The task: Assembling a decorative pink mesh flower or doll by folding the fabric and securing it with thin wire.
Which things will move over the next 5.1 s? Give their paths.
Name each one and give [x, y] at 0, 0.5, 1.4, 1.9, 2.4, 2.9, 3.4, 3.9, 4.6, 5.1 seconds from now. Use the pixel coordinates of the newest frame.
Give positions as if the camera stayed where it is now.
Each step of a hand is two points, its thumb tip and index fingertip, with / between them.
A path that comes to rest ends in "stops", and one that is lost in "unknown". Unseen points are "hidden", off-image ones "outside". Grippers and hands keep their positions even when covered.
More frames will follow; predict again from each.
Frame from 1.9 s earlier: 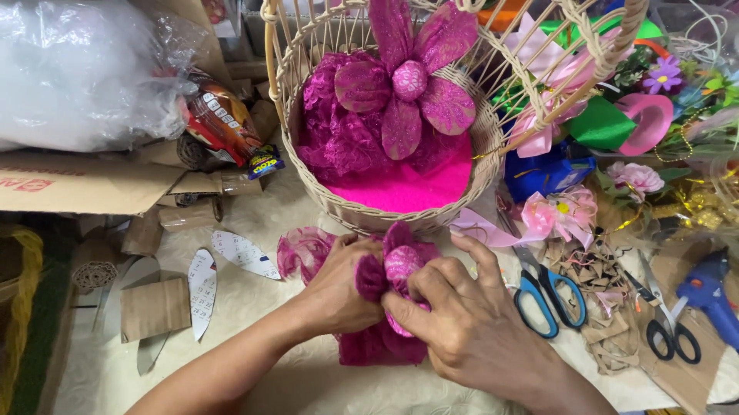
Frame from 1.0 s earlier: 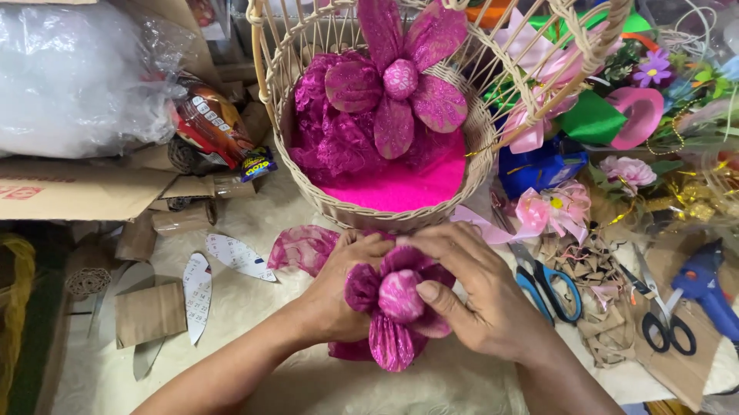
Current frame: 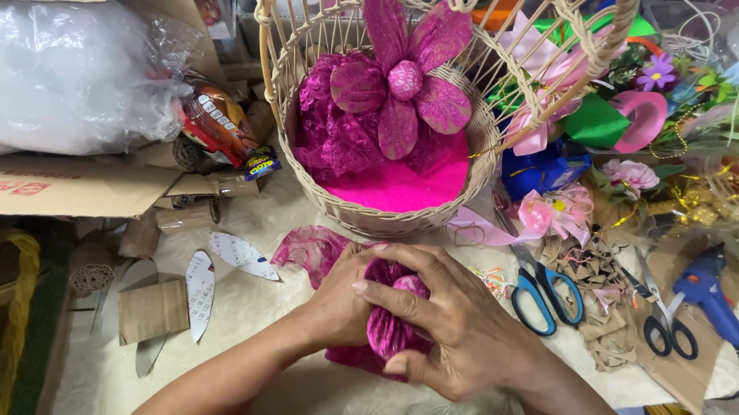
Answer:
magenta mesh flower with loose fabric tail: [395, 309] [409, 346] [399, 322] [401, 315] [394, 304] [392, 303] [398, 302] [410, 328] [405, 317] [404, 312]
left hand: [415, 311]/[416, 281] [426, 345]/[439, 288] [413, 326]/[406, 311] [420, 316]/[391, 302] [419, 302]/[391, 288] [419, 304]/[395, 286] [422, 316]/[405, 281] [424, 319]/[399, 308] [436, 350]/[438, 287] [429, 314]/[421, 294]
right hand: [386, 362]/[360, 286] [387, 300]/[387, 311] [429, 291]/[415, 289] [453, 298]/[457, 309] [432, 309]/[428, 335] [434, 301]/[432, 310] [451, 322]/[456, 289] [430, 268]/[423, 282] [465, 272]/[448, 279] [449, 268]/[440, 237]

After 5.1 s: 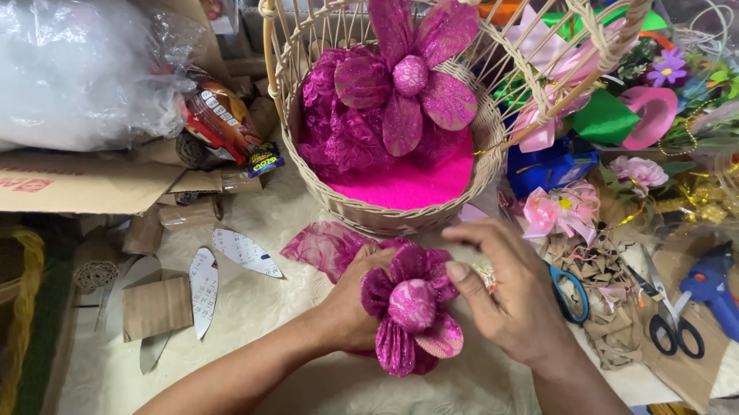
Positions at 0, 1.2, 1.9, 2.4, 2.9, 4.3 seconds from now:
magenta mesh flower with loose fabric tail: [408, 309] [424, 334] [406, 303] [403, 292] [385, 277] [382, 296]
left hand: [433, 311]/[425, 292] [443, 334]/[446, 281] [422, 287]/[403, 277] [410, 260]/[398, 268] [414, 269]/[393, 266] [363, 242]/[360, 227]
right hand: [455, 265]/[446, 234] [404, 295]/[397, 297] [439, 342]/[399, 359] [405, 339]/[398, 361] [508, 309]/[480, 299] [455, 266]/[454, 265]

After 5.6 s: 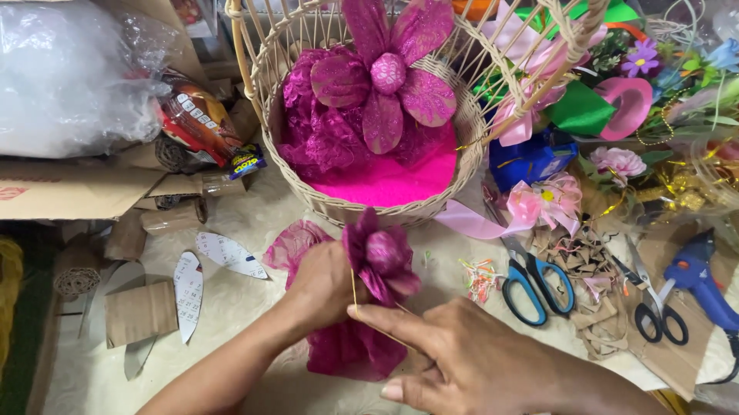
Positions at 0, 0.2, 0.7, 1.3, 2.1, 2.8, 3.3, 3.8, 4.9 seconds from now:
magenta mesh flower with loose fabric tail: [372, 282] [359, 273] [364, 304] [375, 300] [394, 312] [397, 319] [362, 355] [382, 302] [398, 311]
thin tan rubber band: [356, 300] [391, 287] [464, 261] [481, 252] [521, 291] [430, 277] [379, 330] hidden hidden
left hand: [362, 279]/[348, 282] [361, 279]/[348, 280] [356, 264]/[343, 264] [336, 257]/[326, 257] [398, 290]/[380, 287] [418, 325]/[390, 318] [404, 313]/[395, 307] [375, 332]/[409, 303] [365, 369]/[368, 333]
right hand: [386, 389]/[347, 311] [390, 356]/[373, 297] [485, 254]/[492, 272] [510, 268]/[515, 201] [588, 275]/[544, 166] [420, 321]/[358, 246] [378, 389]/[344, 334] [438, 315]/[444, 294] [402, 320]/[397, 296]

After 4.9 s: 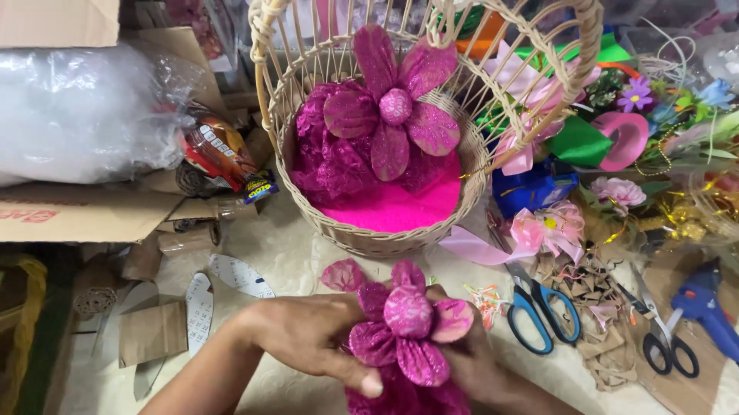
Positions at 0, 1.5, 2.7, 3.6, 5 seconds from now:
magenta mesh flower with loose fabric tail: [405, 334] [387, 312] [396, 316] [429, 352] [400, 316]
thin tan rubber band: hidden [487, 253] [452, 298] hidden [434, 318]
left hand: [373, 391]/[375, 356] [391, 315]/[392, 295] [416, 324]/[390, 303] [420, 355]/[415, 338] [414, 314]/[412, 333]
right hand: [409, 343]/[404, 319] [539, 263]/[515, 234] [444, 326]/[414, 259] [422, 265]/[400, 242] [453, 342]/[457, 335]

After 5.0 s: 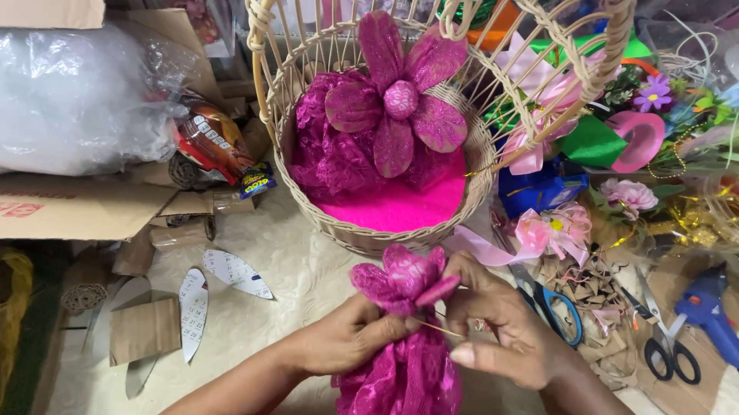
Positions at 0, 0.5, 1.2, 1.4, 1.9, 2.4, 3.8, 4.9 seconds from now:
magenta mesh flower with loose fabric tail: [401, 323] [389, 311] [405, 316] [399, 309] [383, 321] [375, 310] [344, 288] [375, 306]
thin tan rubber band: [436, 327] [448, 328] [430, 316] [426, 313] [415, 306] [440, 281] [410, 273] [388, 288]
left hand: [415, 321]/[412, 339] [392, 289]/[382, 323] [426, 364]/[403, 239] [419, 316]/[400, 257] [401, 291]/[403, 269] [386, 266]/[387, 234] [387, 283]/[400, 254] [390, 284]/[358, 285]
right hand: [456, 355]/[459, 345] [481, 381]/[491, 376] [455, 316]/[430, 250] [468, 311]/[441, 249] [416, 318]/[413, 308] [519, 288]/[511, 304] [421, 346]/[398, 257] [412, 333]/[442, 259]

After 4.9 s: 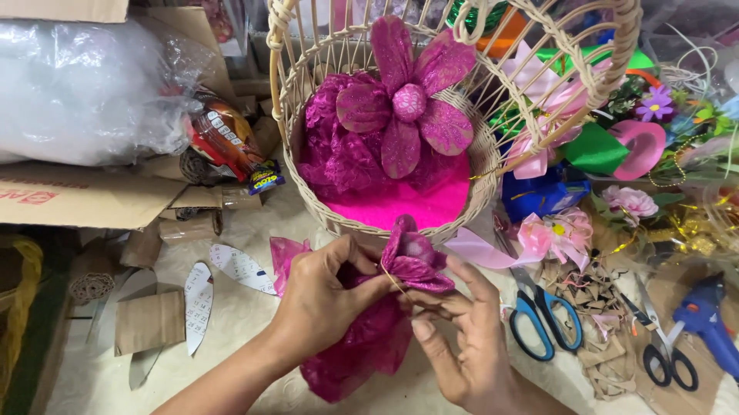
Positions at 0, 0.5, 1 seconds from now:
magenta mesh flower with loose fabric tail: [381, 300] [337, 319] [303, 300]
left hand: [396, 279]/[364, 279] [341, 265]/[335, 245] [311, 280]/[293, 229]
right hand: [417, 326]/[448, 255] [401, 363]/[416, 300] [503, 317]/[491, 281]

